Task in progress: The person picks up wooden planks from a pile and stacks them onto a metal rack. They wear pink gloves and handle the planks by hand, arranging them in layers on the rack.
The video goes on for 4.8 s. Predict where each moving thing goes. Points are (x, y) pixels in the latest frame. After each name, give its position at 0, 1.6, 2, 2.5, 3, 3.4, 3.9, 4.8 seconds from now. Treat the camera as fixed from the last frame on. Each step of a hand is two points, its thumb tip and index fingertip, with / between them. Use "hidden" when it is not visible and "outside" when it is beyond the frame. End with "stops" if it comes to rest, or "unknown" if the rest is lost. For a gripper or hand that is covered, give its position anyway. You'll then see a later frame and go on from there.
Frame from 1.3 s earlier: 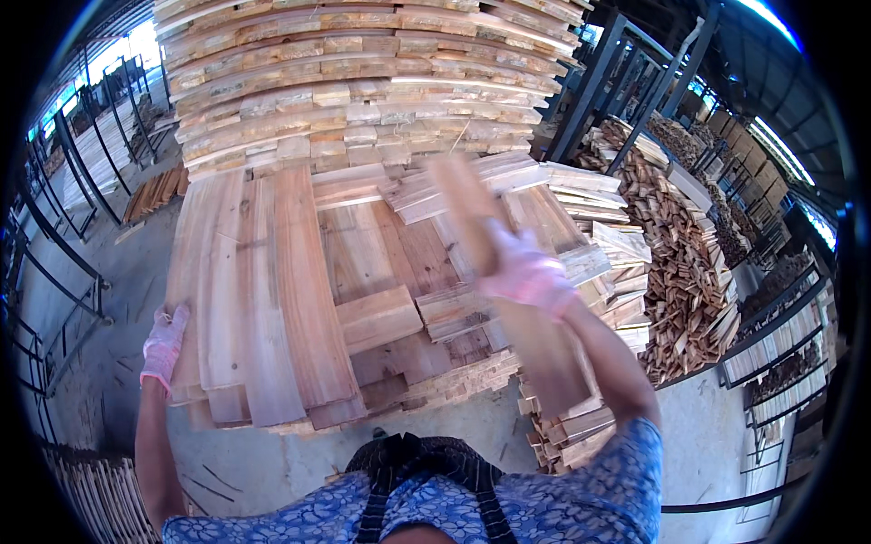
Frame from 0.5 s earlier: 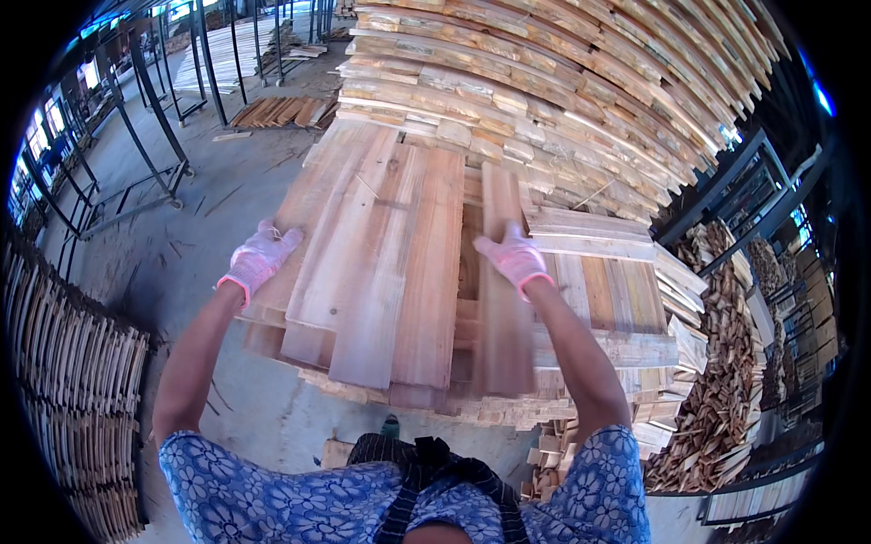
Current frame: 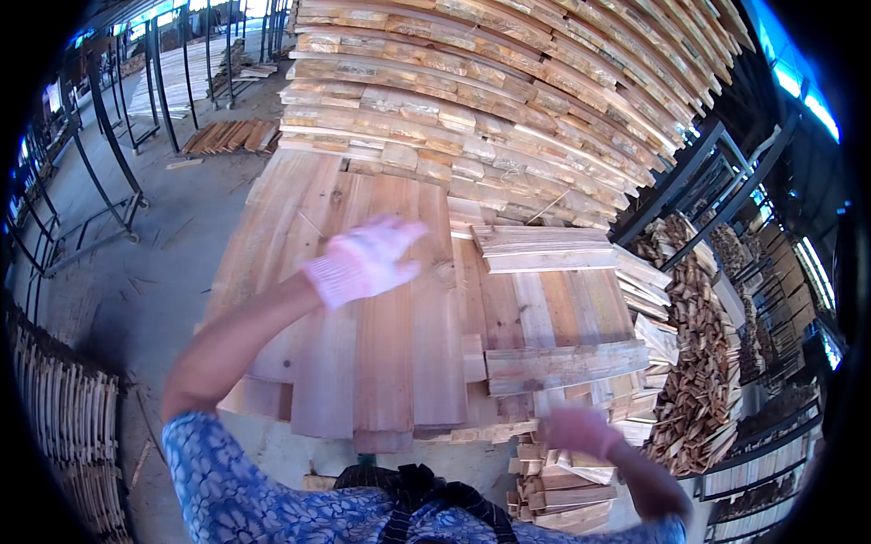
wide reddish plank with a dark knot: (435, 302) (424, 318) (433, 314) stops
left hand: (411, 267)/(411, 228) (448, 240)/(454, 201) (456, 235)/(465, 202) (561, 271)/(557, 231) (544, 265)/(546, 229) (579, 281)/(602, 261) (533, 499)/(520, 494) (561, 520)/(542, 523)
right hand: (538, 439)/(538, 428) (507, 477)/(508, 474) (513, 480)/(514, 475) (535, 503)/(535, 499) outside outside (519, 538)/(515, 542) (572, 541)/(563, 541)

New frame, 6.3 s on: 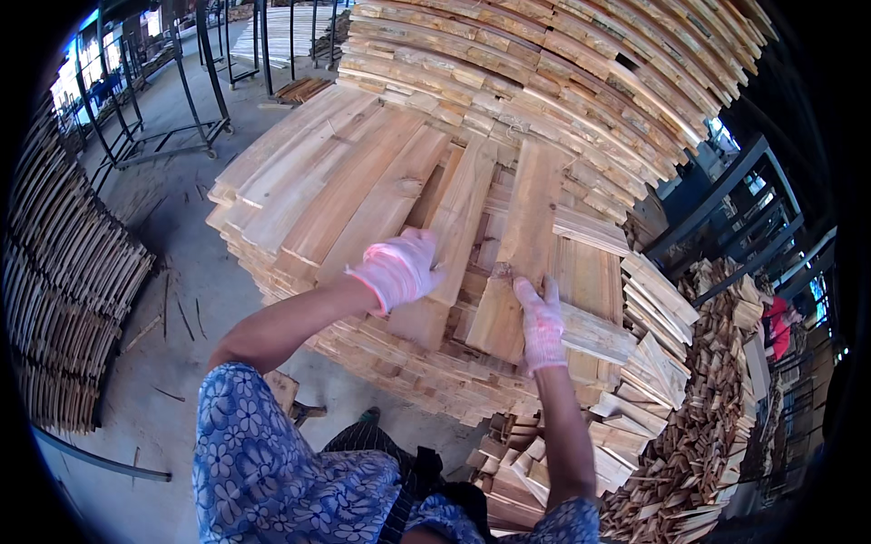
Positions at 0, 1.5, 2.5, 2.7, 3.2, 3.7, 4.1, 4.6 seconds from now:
pale brown wooden plank: (452, 234) (429, 210) stops
orange knotted wooden plank: (524, 248) (478, 247) (458, 234) stops
bunch of narrow pale planks: hidden hidden (525, 535) (525, 535) (525, 535) (521, 531) outside outside
left hand: (436, 275)/(422, 251) (342, 136)/(332, 131) (337, 139)/(335, 117) (460, 349)/(475, 322) (489, 522)/(495, 506) (470, 518)/(475, 509) (462, 543)/(472, 537) (458, 543)/(471, 539)
right hand: (521, 286)/(541, 279) (471, 215)/(492, 203) (501, 294)/(538, 282) (474, 470)/(487, 467) outside outside outside outside

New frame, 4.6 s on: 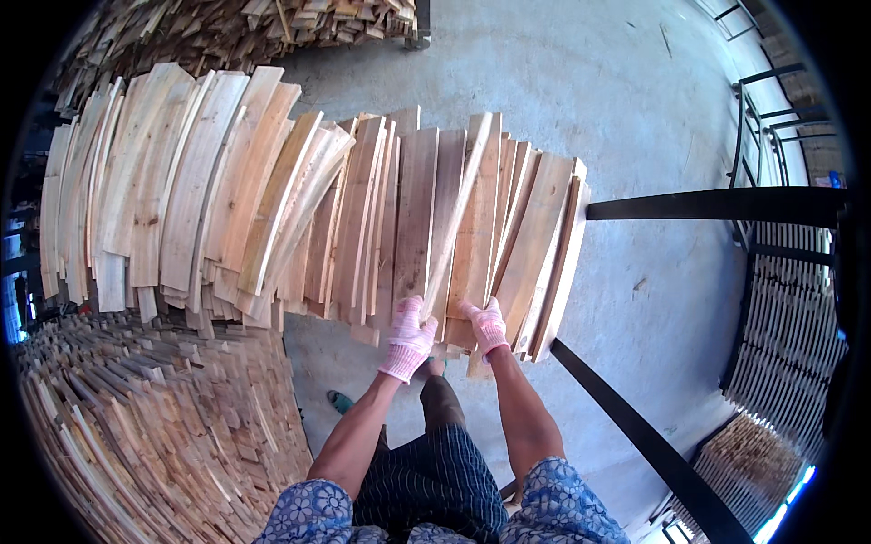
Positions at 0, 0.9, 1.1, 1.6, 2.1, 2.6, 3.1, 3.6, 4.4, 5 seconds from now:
bunch of narrow pale planks: (449, 224) (433, 292) (443, 282) (258, 345) hidden hidden hidden outside outside outside
reddish brown wooden plank: (470, 238) (456, 287) (465, 278) (300, 307) hidden (116, 474) stops
tan wooden planks: (485, 238) (472, 282) (477, 276) (277, 344) hidden (76, 417) (76, 409) (75, 410) hidden hidden
left hand: (428, 321)/(415, 302) (421, 366)/(422, 354) (440, 370)/(426, 336) (367, 474)/(312, 412) unknown
right hand: (460, 302)/(482, 301) (486, 315)/(461, 316) (482, 314)/(455, 313) (366, 390)/(318, 369) unknown

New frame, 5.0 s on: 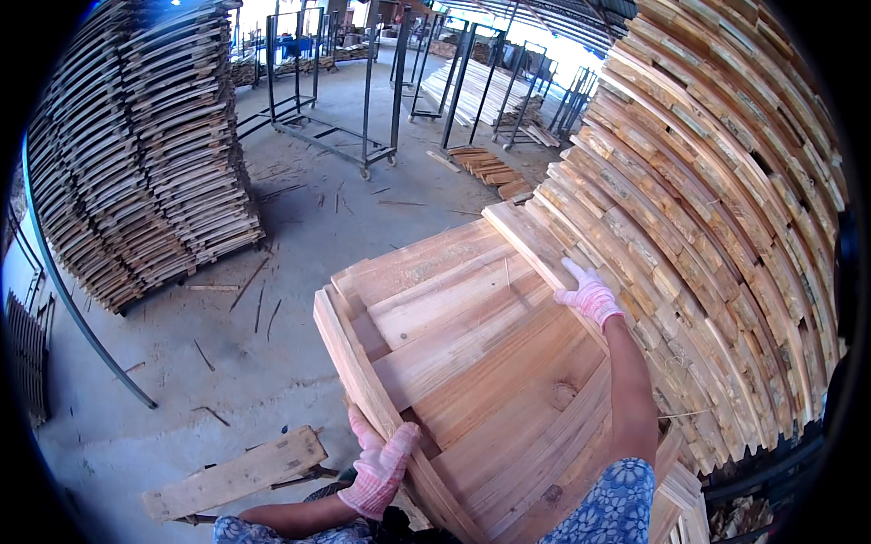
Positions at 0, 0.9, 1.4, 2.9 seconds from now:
bunch of narrow pale planks: (381, 408) (471, 355) (471, 364) hidden
narrow pale wooden plank: (561, 272) (560, 301) (560, 301) hidden
left hand: (410, 428)/(353, 405) (480, 391)/(472, 367) (461, 407)/(509, 357) outside
right hand: (556, 300)/(568, 261) (498, 426)/(523, 354) (488, 438)/(511, 377) outside

